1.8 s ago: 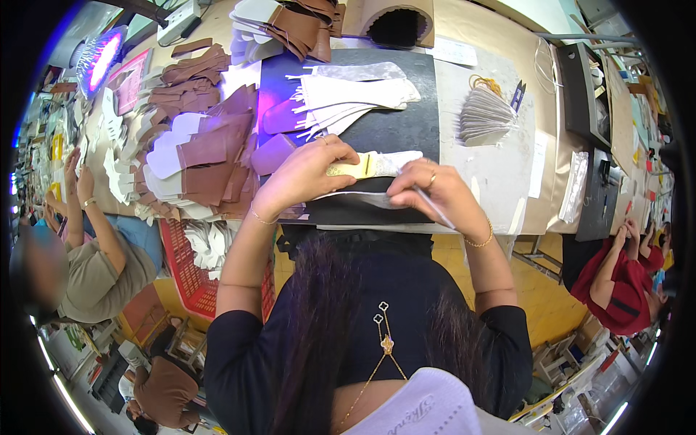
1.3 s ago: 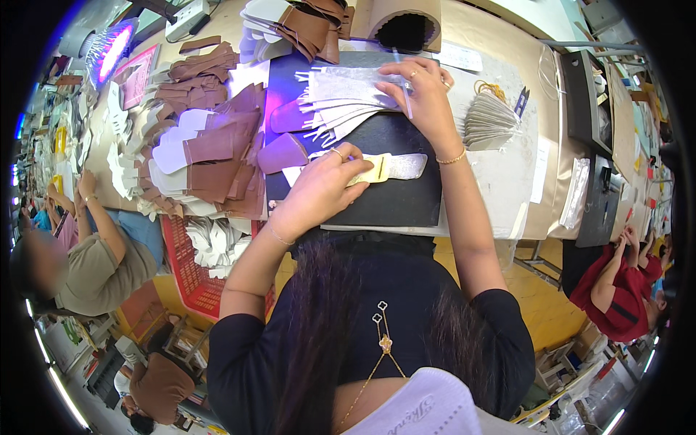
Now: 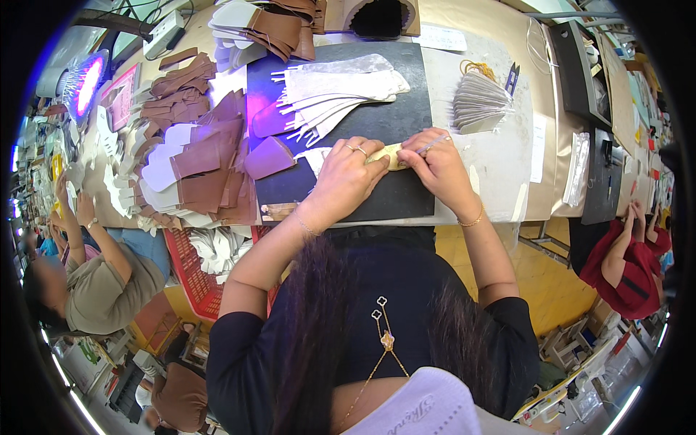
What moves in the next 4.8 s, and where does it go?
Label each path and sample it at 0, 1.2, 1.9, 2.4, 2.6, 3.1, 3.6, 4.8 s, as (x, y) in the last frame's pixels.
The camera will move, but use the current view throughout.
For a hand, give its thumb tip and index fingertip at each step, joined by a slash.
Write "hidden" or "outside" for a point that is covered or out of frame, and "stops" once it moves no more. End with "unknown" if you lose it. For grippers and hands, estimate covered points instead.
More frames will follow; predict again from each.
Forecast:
yellow card template: (381, 159) (332, 155) (358, 158) (380, 160) (379, 160) (379, 160) (379, 160) (344, 174)
thin silver marking pen: (431, 145) (396, 201) (410, 89) (447, 122) (450, 125) (433, 149) (443, 147) (398, 201)
white fabric piece: (318, 160) (352, 215) (341, 79) stops
white fabric piece: hidden (314, 159) (314, 159) (314, 159) (314, 159) (314, 159) (314, 159) (350, 216)
left hand: (384, 171)/(386, 161) (333, 171)/(336, 147) (358, 173)/(360, 156) (377, 175)/(380, 165) (378, 174)/(381, 164) (380, 174)/(383, 165) (378, 172)/(379, 162) (343, 186)/(346, 164)
right hand: (400, 154)/(405, 157) (388, 204)/(388, 197) (388, 83)/(397, 60) (427, 118)/(432, 101) (433, 112)/(432, 96) (398, 155)/(404, 157) (411, 133)/(414, 116) (397, 208)/(398, 207)

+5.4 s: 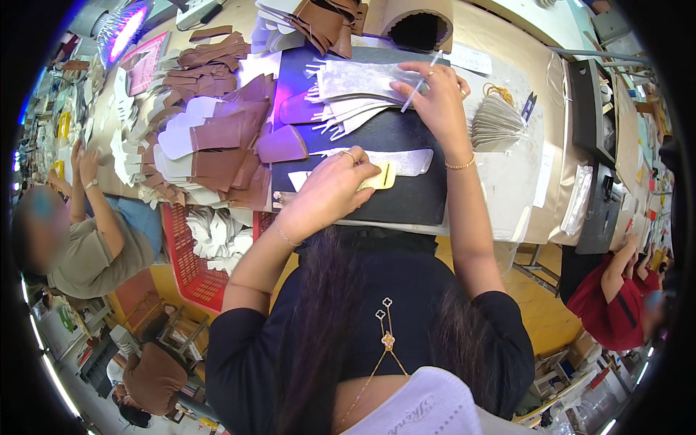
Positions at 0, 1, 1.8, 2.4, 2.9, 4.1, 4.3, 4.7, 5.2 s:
yellow card template: (372, 176) (401, 163) (394, 161) (364, 143) (382, 150) (400, 162) (401, 161) (404, 163) (409, 162)
thin silver marking pen: (421, 83) (448, 164) (449, 156) (413, 174) (410, 199) (471, 169) (474, 172) (479, 175) (447, 159)
white fabric piece: (394, 162) (394, 162) (394, 162) (371, 168) (366, 174) (369, 88) stops
left hand: (370, 192)/(375, 173) (396, 178)/(400, 167) (390, 175)/(393, 161) (367, 156)/(366, 134) (381, 163)/(381, 146) (395, 179)/(399, 168) stops
right hand: (395, 88)/(403, 69) (422, 157)/(429, 164) (431, 145)/(433, 131) (404, 169)/(398, 153) (401, 179)/(400, 176) (452, 146)/(452, 135) (456, 148)/(454, 137) (466, 143)/(459, 129) (420, 162)/(424, 164)

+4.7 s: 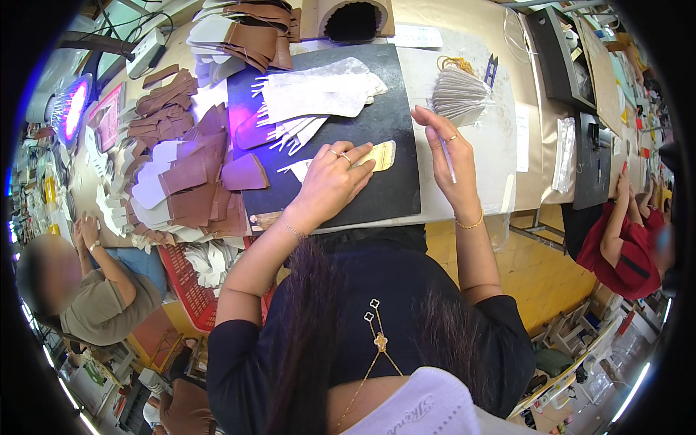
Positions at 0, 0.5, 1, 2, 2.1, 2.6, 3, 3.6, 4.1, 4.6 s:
yellow card template: (370, 159) (375, 157) (373, 156) (324, 159) (329, 169) (349, 168) (356, 161) (372, 159) (380, 156) (379, 157)
thin silver marking pen: (447, 156) (412, 145) (390, 127) (357, 199) (362, 208) (382, 115) (379, 81) (472, 127) (417, 144) (424, 140)
white fabric piece: (302, 170) (302, 170) (302, 170) (335, 181) (335, 198) (290, 136) (316, 88) stops
left hand: (368, 175)/(370, 163) (369, 174)/(370, 161) (362, 170)/(366, 159) (321, 173)/(323, 158) (329, 178)/(332, 161) (347, 184)/(350, 164) (355, 179)/(359, 163) (375, 175)/(376, 164) stops
right hand: (425, 126)/(416, 112) (384, 156)/(389, 156) (379, 132)/(384, 125) (348, 191)/(350, 188) (356, 207)/(357, 202) (349, 135)/(349, 126) (359, 82)/(361, 62) (451, 106)/(442, 83) (395, 147)/(396, 151) (397, 126)/(394, 114)

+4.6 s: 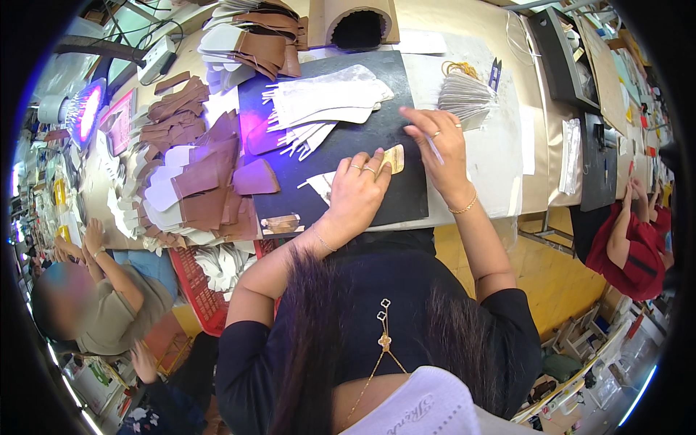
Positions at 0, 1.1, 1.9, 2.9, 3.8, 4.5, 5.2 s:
yellow card template: (387, 162) (387, 193) (374, 190) stops
thin silver marking pen: (431, 145) (362, 79) (337, 74) (347, 124) (364, 100) (430, 114) (403, 116)
stack of white fabric pieces: (326, 103) (326, 103) (323, 110) (318, 110) (314, 88) (367, 108) (358, 103)
white fabric piece: (321, 185) (319, 99) hidden hidden hidden hidden hidden
left hand: (380, 181)/(386, 164) (388, 182)/(387, 159) (337, 122)/(346, 112) (284, 144)/(269, 105) (306, 145)/(301, 112) (351, 131)/(337, 96) (352, 100)/(338, 82)
right hand: (404, 131)/(401, 120) (345, 96)/(342, 72) (319, 113)/(330, 75) (337, 137)/(343, 96) (322, 134)/(337, 78) (406, 98)/(430, 58) (384, 127)/(384, 80)

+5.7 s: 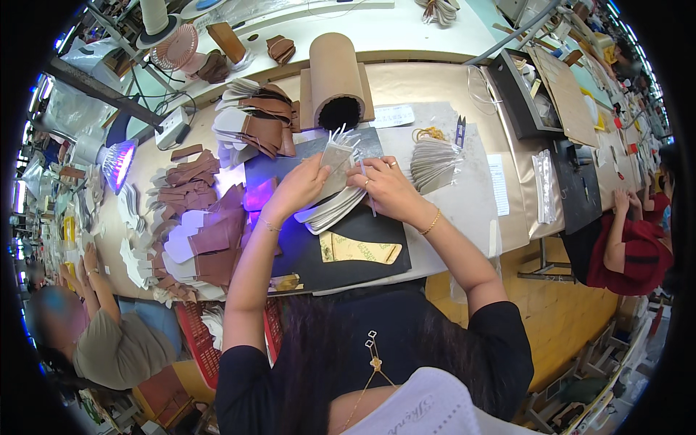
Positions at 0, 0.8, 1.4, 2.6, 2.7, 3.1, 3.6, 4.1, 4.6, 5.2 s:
yellow card template: (359, 250) (359, 250) (359, 250) (359, 250) (359, 250) (362, 248) (408, 227) (478, 135) stops
thin silver marking pen: (368, 187) (370, 180) hidden (475, 217) (494, 207) (474, 195) (447, 232) hidden hidden hidden
stack of white fabric pieces: (337, 187) (337, 187) (352, 164) (422, 225) (447, 216) (451, 208) stops
cardboard tube stand: (337, 82) (337, 82) (337, 82) (337, 82) (337, 82) (337, 82) (337, 82) (334, 81) (335, 67) (334, 206)
left hand: (329, 169)/(326, 155) (334, 179)/(332, 157) (352, 188)/(335, 163) (351, 235)/(343, 187) (355, 248)/(352, 205) (352, 258)/(347, 236) (385, 230)/(386, 210) (317, 103)/(305, 65) (303, 104)/(306, 48) (314, 260)/(325, 211)
right hand: (366, 194)/(354, 185) (370, 195)/(360, 188) (354, 181)/(353, 163) (453, 239)/(445, 209) (474, 228)/(467, 203) (451, 208)/(457, 174) (431, 215)/(429, 209) (493, 148)/(502, 142) (475, 146)/(469, 143) (533, 178)/(557, 179)

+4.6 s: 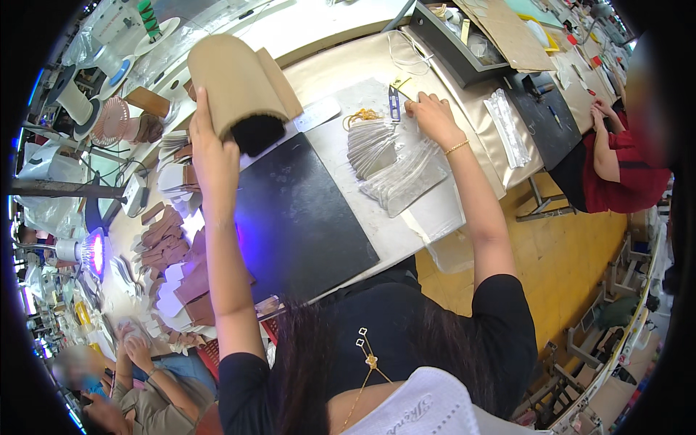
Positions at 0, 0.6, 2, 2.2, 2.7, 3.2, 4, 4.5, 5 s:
cardboard tube stand: (239, 92) (284, 223) (289, 229) stops
bundle of narrow white strips: (508, 128) (504, 116) (391, 173) (387, 176) (382, 174) (382, 174) (382, 174) (382, 174) hidden
single narrow white strip: hidden hidden hidden hidden (388, 158) (386, 157) (419, 172) (402, 162) (290, 219)
left hand: (222, 140)/(201, 90) (285, 279)/(273, 234) (332, 288)/(309, 247) (309, 303)/(266, 261) (252, 300)/(204, 275) (242, 264)/(210, 249) (284, 246)/(271, 216) (246, 255)/(223, 229) (147, 318)/(145, 316)
right hand: (417, 111)/(411, 110) (495, 122)/(521, 115) (408, 180)/(400, 158) (406, 180)/(398, 167) (411, 172)/(401, 164) (403, 169)/(398, 164) (425, 169)/(426, 167) (415, 160)/(414, 156) (295, 216)/(288, 213)

